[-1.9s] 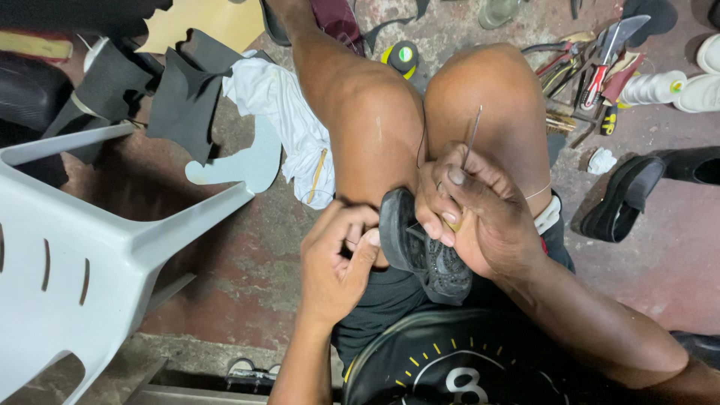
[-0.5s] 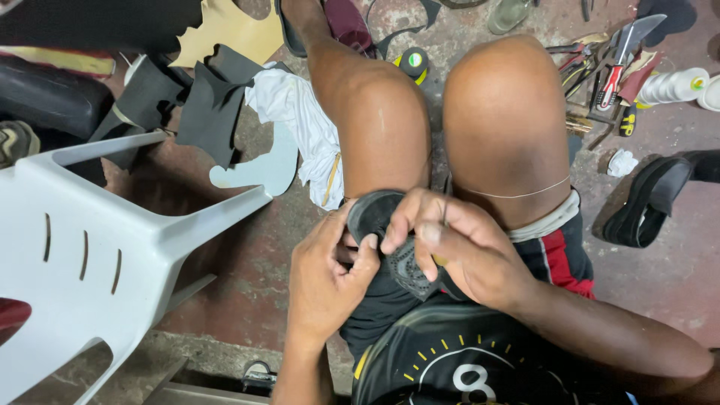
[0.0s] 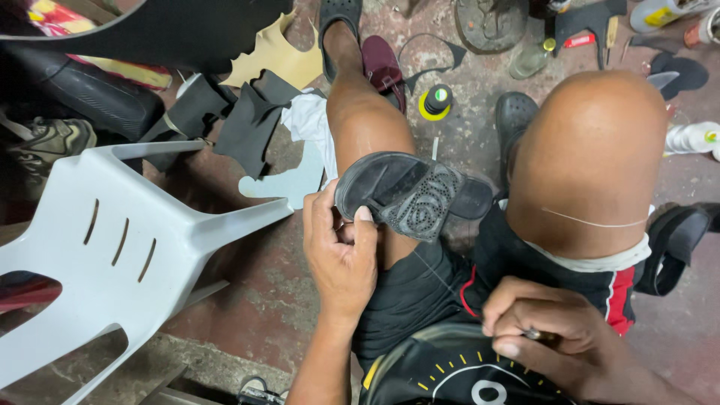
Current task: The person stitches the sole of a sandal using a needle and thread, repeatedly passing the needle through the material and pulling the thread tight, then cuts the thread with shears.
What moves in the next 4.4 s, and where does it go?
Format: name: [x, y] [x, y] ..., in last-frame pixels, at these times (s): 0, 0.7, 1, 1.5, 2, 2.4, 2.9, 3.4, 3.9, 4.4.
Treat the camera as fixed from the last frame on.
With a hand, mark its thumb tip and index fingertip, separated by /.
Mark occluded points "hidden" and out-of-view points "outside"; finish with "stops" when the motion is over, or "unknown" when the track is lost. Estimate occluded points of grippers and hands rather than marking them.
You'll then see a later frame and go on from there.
black slide sandal with studded strap: [414, 197] [422, 196] [425, 192] [428, 190] [432, 186] [440, 182] [480, 201] [483, 202] [483, 198] [488, 198]
stitching awl with wooden handle: [533, 334] [452, 236] [433, 233] [421, 230] [422, 216] [440, 210] [545, 214] [540, 212] [532, 212] [533, 208]
black stitching thread: [439, 276] hidden hidden hidden hidden hidden [361, 193] stops
left hand: [364, 210]/[347, 181] [372, 220]/[356, 196] [376, 224]/[356, 200] [386, 227]/[362, 202] [412, 228]/[385, 204] [413, 241]/[403, 195] [495, 269]/[457, 201] [497, 262]/[448, 199] [497, 255]/[445, 195] [506, 254]/[463, 187]
right hand: [500, 348]/[507, 351] [443, 236]/[421, 217] [427, 235]/[405, 211] [432, 239]/[412, 213] [449, 247]/[426, 214] [473, 233]/[445, 201] [521, 226]/[516, 221] [508, 217]/[499, 213] [500, 215]/[495, 214] [506, 212]/[508, 211]

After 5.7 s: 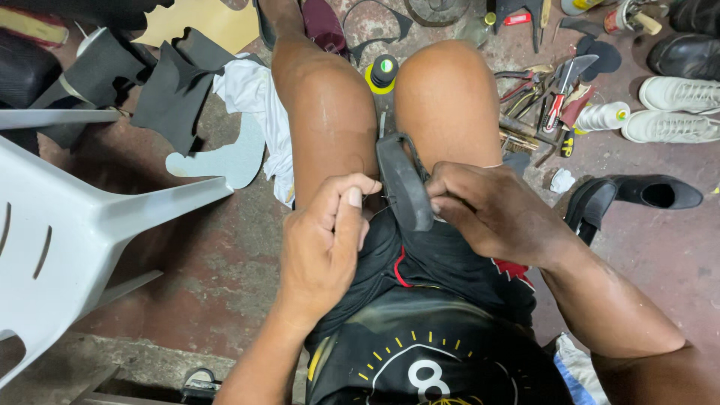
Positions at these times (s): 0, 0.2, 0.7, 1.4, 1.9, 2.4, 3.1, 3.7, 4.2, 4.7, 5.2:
black slide sandal with studded strap: [405, 180] [404, 182] [408, 184] [412, 188] [401, 184] [408, 171] [401, 191] [393, 189] [360, 184] [366, 180] [383, 169]
stitching awl with wooden handle: [434, 206] [438, 206] [446, 205] [456, 205] [446, 216] [469, 210] [463, 203] [412, 235] [394, 211] [405, 211] [398, 217]
black stitching thread: [377, 210] [383, 200] [394, 202] [409, 204] [433, 215] [446, 204] [429, 217] [385, 219] [347, 222] [308, 189] [326, 190]
left hand: [355, 194]/[369, 189] [372, 203]/[379, 192] [383, 208]/[380, 196] [398, 207]/[395, 195] [430, 235]/[382, 171] [430, 232]/[436, 188] [415, 242]/[412, 210] [389, 205]/[383, 202] [323, 206]/[310, 171] [325, 224]/[283, 150] [336, 221]/[307, 154]
right hand: [431, 207]/[435, 201] [428, 207]/[432, 201] [442, 210]/[449, 204] [456, 215]/[462, 199] [427, 211]/[466, 194] [449, 222]/[504, 210] [429, 220]/[489, 213] [406, 264]/[421, 235] [373, 232]/[374, 210] [384, 224]/[386, 207] [396, 222]/[390, 187]

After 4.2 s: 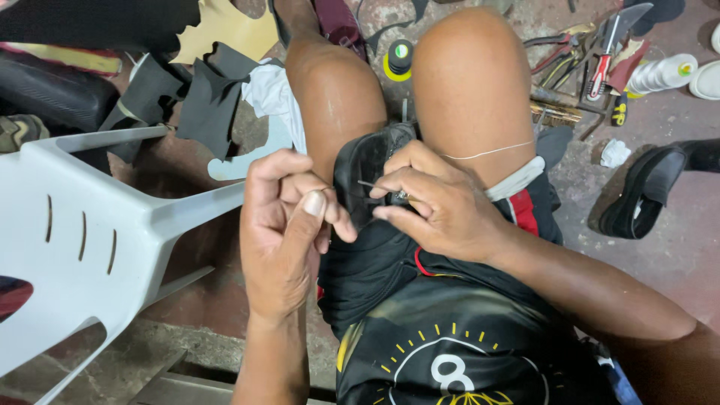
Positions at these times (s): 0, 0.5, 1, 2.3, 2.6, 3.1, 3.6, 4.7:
black slide sandal with studded strap: [369, 171] [369, 169] [386, 157] [391, 164] [425, 175] stops
stitching awl with wooden handle: [399, 196] [408, 195] [403, 202] [435, 200] [499, 236] [542, 178] hidden [474, 237]
black stitching thread: [343, 208] [308, 179] [323, 178] [357, 175] [450, 245] [456, 270] [463, 263] [476, 278]
left hand: [320, 194]/[307, 162] [326, 211]/[284, 144] [336, 208]/[305, 146] [349, 204]/[337, 155] [403, 231]/[391, 161] [456, 276]/[401, 175] [472, 265]/[441, 189] [471, 276]/[434, 200]
right hand: [380, 218]/[377, 195] [388, 210]/[388, 191] [404, 206]/[391, 171] [413, 211]/[419, 197] [487, 258]/[484, 265] [501, 163]/[504, 160] [605, 224]/[610, 220] [446, 245]/[450, 231]

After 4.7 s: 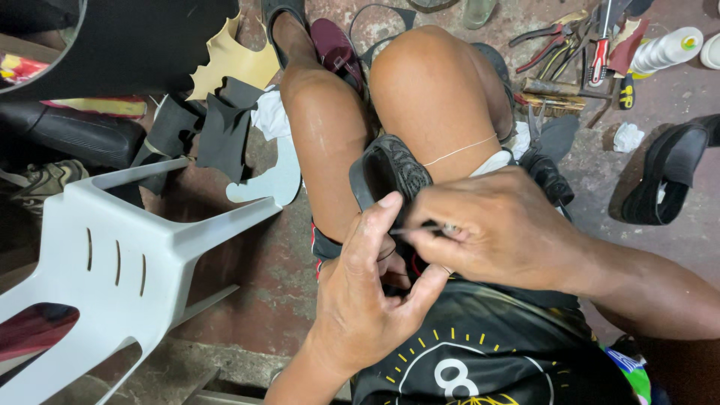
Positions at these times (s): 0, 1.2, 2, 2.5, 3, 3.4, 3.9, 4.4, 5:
stitching awl with wooden handle: [443, 230] [420, 205] [451, 255] [454, 207] [462, 182] [453, 186] [420, 207] [419, 218] [485, 227]
black stitching thread: [443, 268] [439, 262] [434, 260] [446, 142] [434, 139] [433, 139] [338, 212] [449, 144] [449, 144]
left hand: [443, 267]/[384, 194] [445, 263]/[358, 187] [441, 259]/[352, 173] [373, 211]/[362, 190] [374, 202]/[363, 180] [367, 198]/[361, 195] [285, 215]/[268, 249] [366, 229]/[357, 200] [367, 236]/[353, 236]
right hand: [417, 239]/[420, 225] [394, 229]/[398, 218] [459, 240]/[446, 201] [412, 261]/[416, 171] [422, 229]/[424, 159] [407, 233]/[418, 155] [370, 244]/[375, 170] [372, 265]/[377, 175] [469, 271]/[443, 170]

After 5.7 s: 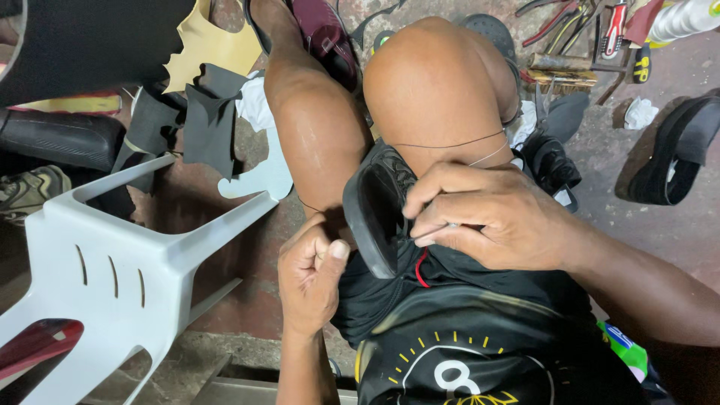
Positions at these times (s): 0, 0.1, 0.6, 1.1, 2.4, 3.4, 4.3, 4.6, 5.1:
black slide sandal with studded strap: [378, 208] [378, 208] [378, 208] [378, 208] [360, 216] [363, 138] [385, 137] stops
stitching awl with wooden handle: [450, 225] [445, 229] [486, 208] [461, 183] [401, 225] hidden [414, 221] [412, 220] [413, 215]
black stitching thread: [439, 146] [439, 149] [456, 157] [477, 154] [466, 166] [519, 193] [316, 220] stops
left hand: [346, 239]/[322, 266] [320, 242]/[333, 262] [359, 256]/[341, 228] [386, 262]/[346, 259] [353, 275]/[330, 223] [357, 239]/[330, 188] [390, 240]/[356, 193] [394, 238]/[360, 189] [394, 233]/[360, 184]
right hand: [427, 244]/[425, 234] [433, 245]/[429, 232] [467, 223]/[470, 216] [454, 203]/[459, 225] [388, 236]/[386, 252] [631, 184]/[621, 175] [437, 238]/[419, 219] [439, 242]/[415, 222] [433, 231]/[426, 211]

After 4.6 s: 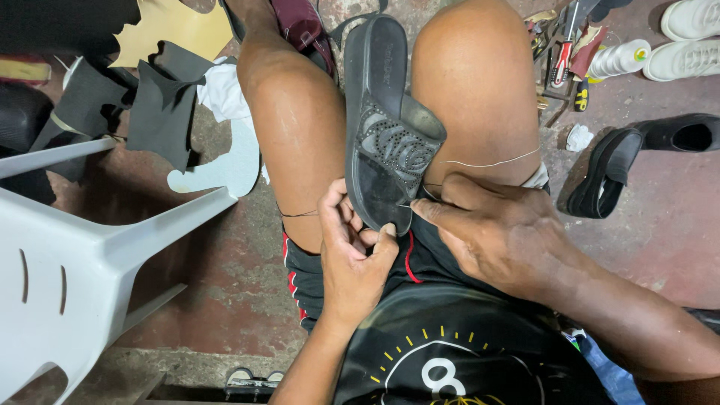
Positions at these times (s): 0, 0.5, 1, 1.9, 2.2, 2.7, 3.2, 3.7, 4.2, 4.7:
black slide sandal with studded strap: [387, 129] [387, 128] [386, 126] [384, 124] [384, 122] [399, 128] [432, 117] [443, 123] [434, 127] [423, 139]
stitching awl with wooden handle: [414, 207] [412, 204] [409, 202] [402, 199] [398, 197] [470, 184] hidden hidden hidden hidden
black stitching thread: [298, 214] [298, 214] [298, 214] [298, 214] [298, 214] [360, 189] [295, 206] [428, 173] [441, 160] [431, 171]
left hand: [389, 228]/[356, 177] [389, 224]/[356, 173] [390, 222]/[360, 173] [376, 222]/[355, 165] [379, 221]/[354, 165] [361, 225]/[340, 180] [423, 201]/[406, 166] [400, 198]/[368, 168] [387, 195]/[342, 170] [379, 218]/[378, 200]
right hand: [440, 230]/[419, 209] [431, 220]/[425, 200] [423, 212]/[420, 200] [415, 214]/[412, 199] [404, 210]/[405, 192] [443, 195]/[443, 191] [509, 156]/[471, 149] [542, 145]/[491, 136] [545, 160]/[485, 147] [519, 180]/[472, 141]

